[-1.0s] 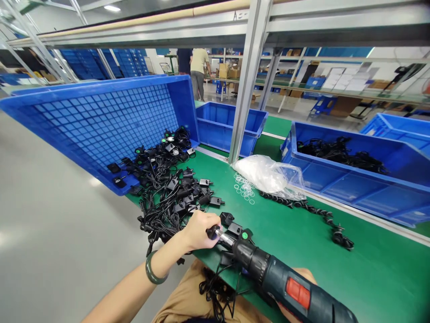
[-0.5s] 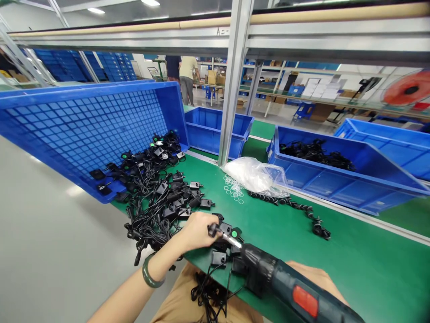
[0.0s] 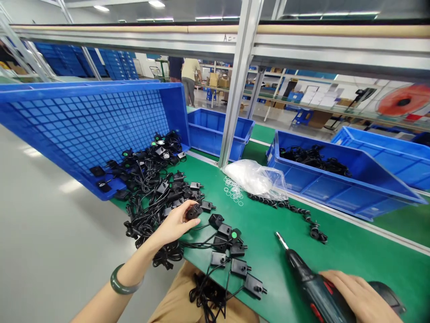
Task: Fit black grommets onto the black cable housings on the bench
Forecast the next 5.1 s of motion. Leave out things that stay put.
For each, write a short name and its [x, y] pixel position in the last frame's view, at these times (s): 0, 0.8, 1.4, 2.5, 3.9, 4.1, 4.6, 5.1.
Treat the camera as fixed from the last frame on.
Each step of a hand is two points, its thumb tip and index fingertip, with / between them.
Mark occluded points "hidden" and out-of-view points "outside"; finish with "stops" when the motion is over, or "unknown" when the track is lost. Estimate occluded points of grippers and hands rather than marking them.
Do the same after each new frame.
cordless electric screwdriver: [301, 292] [315, 292] stops
black cable housing: [193, 212] [192, 222] [184, 216] hidden hidden hidden hidden hidden
bunch of black housings with cables: [227, 257] [207, 265] [195, 259] [177, 255] [177, 255] [178, 256] [178, 261] [181, 264]
left hand: [199, 220]/[199, 208] [193, 231]/[200, 223] [187, 220]/[189, 214] [175, 182]/[170, 177] [194, 213]/[194, 197] [196, 214]/[195, 198] [190, 218]/[200, 206] [192, 207]/[197, 211]

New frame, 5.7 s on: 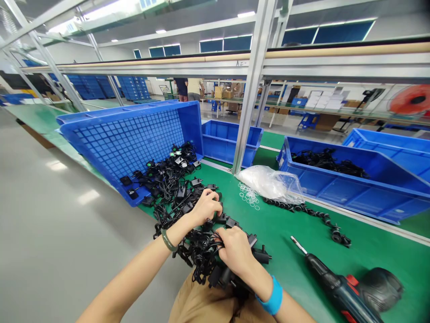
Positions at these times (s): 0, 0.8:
bunch of black housings with cables: [215, 256] [205, 247]
left hand: [217, 210]/[221, 217] [201, 210]/[211, 209]
right hand: [225, 243]/[217, 241] [221, 233]/[208, 232]

